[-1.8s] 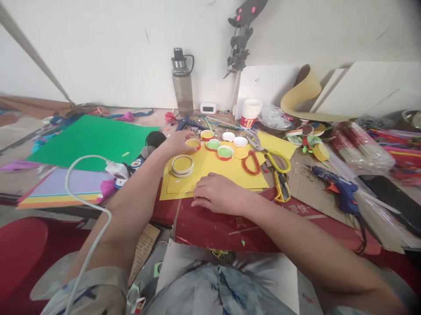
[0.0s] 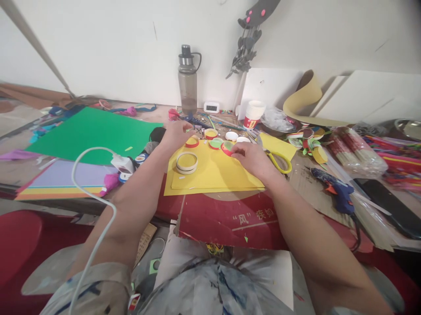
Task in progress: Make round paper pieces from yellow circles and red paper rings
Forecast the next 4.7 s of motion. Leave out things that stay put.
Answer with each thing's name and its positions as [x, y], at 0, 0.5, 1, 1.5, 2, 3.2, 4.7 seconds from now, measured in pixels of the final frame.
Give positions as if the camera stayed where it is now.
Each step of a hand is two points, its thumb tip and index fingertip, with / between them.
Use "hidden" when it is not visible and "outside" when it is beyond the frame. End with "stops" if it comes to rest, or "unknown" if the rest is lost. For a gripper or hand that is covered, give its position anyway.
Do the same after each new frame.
large red ring with green base: [228, 149] [221, 156] [220, 162] stops
small red ring with green base: [216, 144] [216, 144] [216, 144] [216, 144] [216, 144] [216, 144] [202, 145]
left hand: [194, 132]/[193, 129] [194, 131]/[193, 130] [194, 132]/[194, 131] [194, 131]/[195, 131] [194, 128]/[196, 129] [199, 128]/[200, 130] [199, 149]/[200, 149]
right hand: [234, 155]/[230, 157] [231, 162]/[225, 165] [231, 165]/[225, 170] [237, 145]/[236, 152] [239, 150]/[230, 152] [201, 182]/[209, 191] [229, 163]/[223, 163]

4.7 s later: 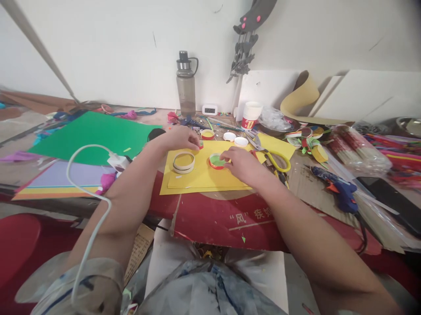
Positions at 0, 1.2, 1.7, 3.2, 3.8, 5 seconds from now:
large red ring with green base: [217, 161] [206, 163] stops
small red ring with green base: [199, 145] [196, 152] [196, 152] [196, 152] [196, 152] [195, 137]
yellow paper circle: hidden [238, 151] [242, 140] [239, 133] [236, 141] [231, 151]
left hand: [197, 150]/[198, 149] [193, 122]/[193, 126] [194, 132]/[191, 127] [192, 125]/[195, 125] [197, 137]/[199, 137] [192, 133]/[191, 133]
right hand: [227, 162]/[221, 163] [240, 154]/[241, 156] [251, 137]/[246, 138] [244, 134]/[241, 124] [240, 141]/[237, 131] [237, 150]/[233, 142]

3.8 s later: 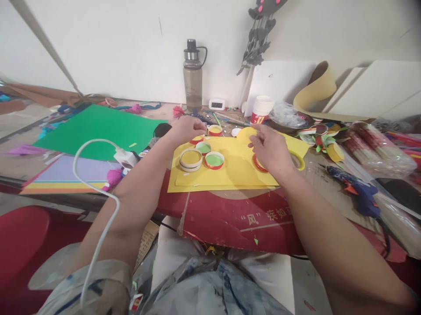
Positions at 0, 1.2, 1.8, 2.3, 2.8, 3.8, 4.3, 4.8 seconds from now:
small red ring with green base: [203, 149] [202, 132] [204, 126] [210, 132] [213, 145] stops
yellow paper circle: [246, 137] [240, 148] [238, 150] stops
left hand: [204, 133]/[205, 133] [199, 128]/[197, 128] [205, 133]/[209, 133] [209, 130]/[208, 128] [210, 141]/[216, 139] [210, 167]/[216, 155] [199, 139]/[197, 124] [197, 145]/[197, 127]
right hand: [250, 137]/[247, 127] [246, 147]/[241, 138] [243, 150]/[238, 143] [243, 150]/[238, 142] [246, 148]/[242, 138] [243, 152]/[238, 143] stops

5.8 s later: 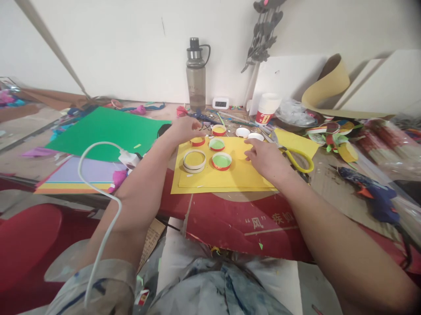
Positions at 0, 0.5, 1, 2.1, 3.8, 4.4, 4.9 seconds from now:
large red ring with green base: [222, 161] [222, 161] [222, 161] [222, 161] [227, 146] [233, 134] [231, 132]
white ring with yellow base: [194, 159] [194, 159] [202, 143] [201, 112] [207, 116] [221, 132] [224, 132]
left hand: [205, 135]/[200, 130] [194, 166]/[202, 154] [201, 156]/[209, 140] [203, 125]/[201, 100] [213, 129]/[210, 108] [224, 147]/[225, 126] [229, 149]/[234, 125]
right hand: [248, 153]/[244, 143] [248, 154]/[244, 145] [244, 153]/[244, 148] [231, 150]/[228, 148] [227, 156]/[224, 139] [230, 144]/[234, 123] [229, 141]/[228, 121]

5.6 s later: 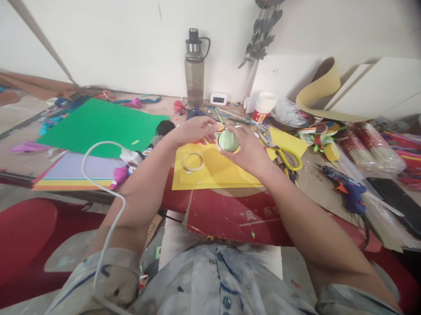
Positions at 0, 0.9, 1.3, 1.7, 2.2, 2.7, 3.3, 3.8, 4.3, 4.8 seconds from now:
large red ring with green base: [228, 141] [218, 168] stops
large red ring with yellow base: hidden [197, 138] [199, 133] [211, 122] [216, 128] [196, 158] [195, 160] [194, 160] stops
white ring with yellow base: [226, 144] [216, 172] stops
left hand: [222, 129]/[218, 130] [201, 140]/[198, 129] [198, 142]/[199, 127] [208, 132]/[209, 117] [210, 112]/[206, 114] [196, 106]/[193, 108] [197, 109]/[196, 112] [204, 121]/[203, 122] [204, 122]/[202, 125] [214, 132]/[215, 121]
right hand: [220, 152]/[220, 130] [215, 178]/[212, 160] [206, 172]/[206, 152] [208, 145]/[213, 123] [207, 140]/[213, 120] [189, 163]/[196, 151] [191, 168]/[195, 153] [189, 167]/[194, 153] [205, 145]/[209, 134] [219, 142]/[222, 126]

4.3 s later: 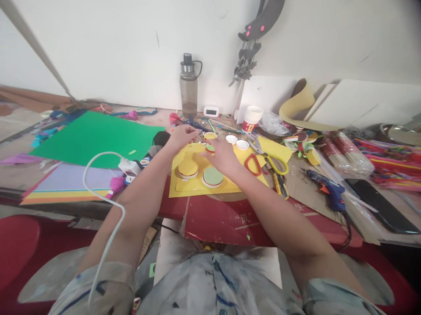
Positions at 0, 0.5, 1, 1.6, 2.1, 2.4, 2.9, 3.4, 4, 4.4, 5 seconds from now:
small red ring with green base: [210, 148] [216, 146] [235, 132] [234, 129] [227, 131] [226, 130] [224, 134] [224, 129] [225, 130] [229, 127] [234, 127]
small red ring with yellow base: [210, 136] [210, 137] [211, 135] [220, 131] [216, 130] [214, 130] [219, 134] [217, 129] [218, 130] [214, 131] [205, 147]
left hand: [199, 133]/[197, 135] [208, 142]/[209, 132] [211, 143]/[211, 135] [220, 141]/[223, 125] [224, 145]/[220, 124] [221, 144]/[217, 125] [225, 149]/[222, 127] [224, 141]/[224, 124] [224, 142]/[225, 124] [217, 137]/[217, 123] [206, 138]/[207, 137]
right hand: [201, 154]/[204, 144] [213, 151]/[215, 136] [230, 137]/[240, 121] [230, 138]/[235, 113] [222, 141]/[226, 119] [219, 140]/[225, 120] [223, 144]/[219, 122] [219, 139]/[220, 116] [218, 139]/[219, 118] [221, 137]/[227, 120] [230, 134]/[237, 121]

